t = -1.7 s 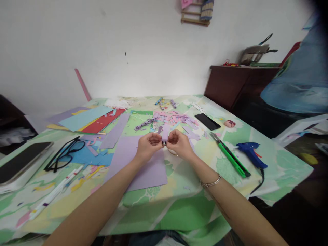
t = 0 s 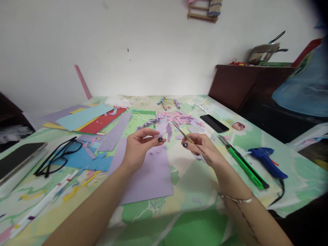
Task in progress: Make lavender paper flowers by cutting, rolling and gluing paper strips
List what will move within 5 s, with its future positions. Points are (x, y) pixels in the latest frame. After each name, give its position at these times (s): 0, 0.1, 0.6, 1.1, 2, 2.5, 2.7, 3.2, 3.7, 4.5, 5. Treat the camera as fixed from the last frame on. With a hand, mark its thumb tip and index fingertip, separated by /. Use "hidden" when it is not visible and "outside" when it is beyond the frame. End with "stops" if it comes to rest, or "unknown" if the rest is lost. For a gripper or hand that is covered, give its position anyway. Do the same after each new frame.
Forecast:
gold-handled scissors: (191, 141) (189, 145) (183, 152) (180, 151) (179, 153) (179, 153) (179, 153) (179, 153) (178, 152) (181, 147) (181, 148)
small lavender paper strip: (163, 135) (162, 135) (166, 140) (167, 138) (166, 139) (165, 139) (165, 139) (165, 139) (164, 140) (172, 151) (172, 154)
left hand: (162, 139)/(157, 134) (161, 139)/(158, 133) (166, 143)/(164, 131) (166, 142)/(161, 134) (165, 143)/(159, 136) (166, 143)/(160, 136) (166, 143)/(159, 136) (165, 143)/(160, 136) (165, 143)/(159, 136) (173, 152)/(174, 146) (175, 159)/(172, 152)
right hand: (182, 145)/(183, 146) (181, 149)/(184, 152) (175, 158)/(182, 161) (172, 159)/(177, 158) (170, 159)/(177, 161) (170, 158)/(177, 161) (170, 159)/(179, 161) (170, 158)/(178, 162) (170, 156)/(179, 161) (173, 152)/(174, 153) (174, 155)/(180, 158)

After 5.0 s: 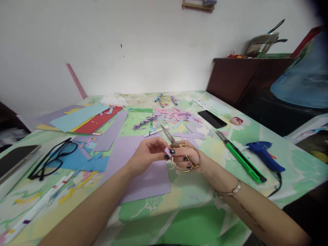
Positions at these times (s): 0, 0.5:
small lavender paper strip: (168, 152) (163, 145)
left hand: (171, 157)/(168, 150) (163, 142)/(158, 142)

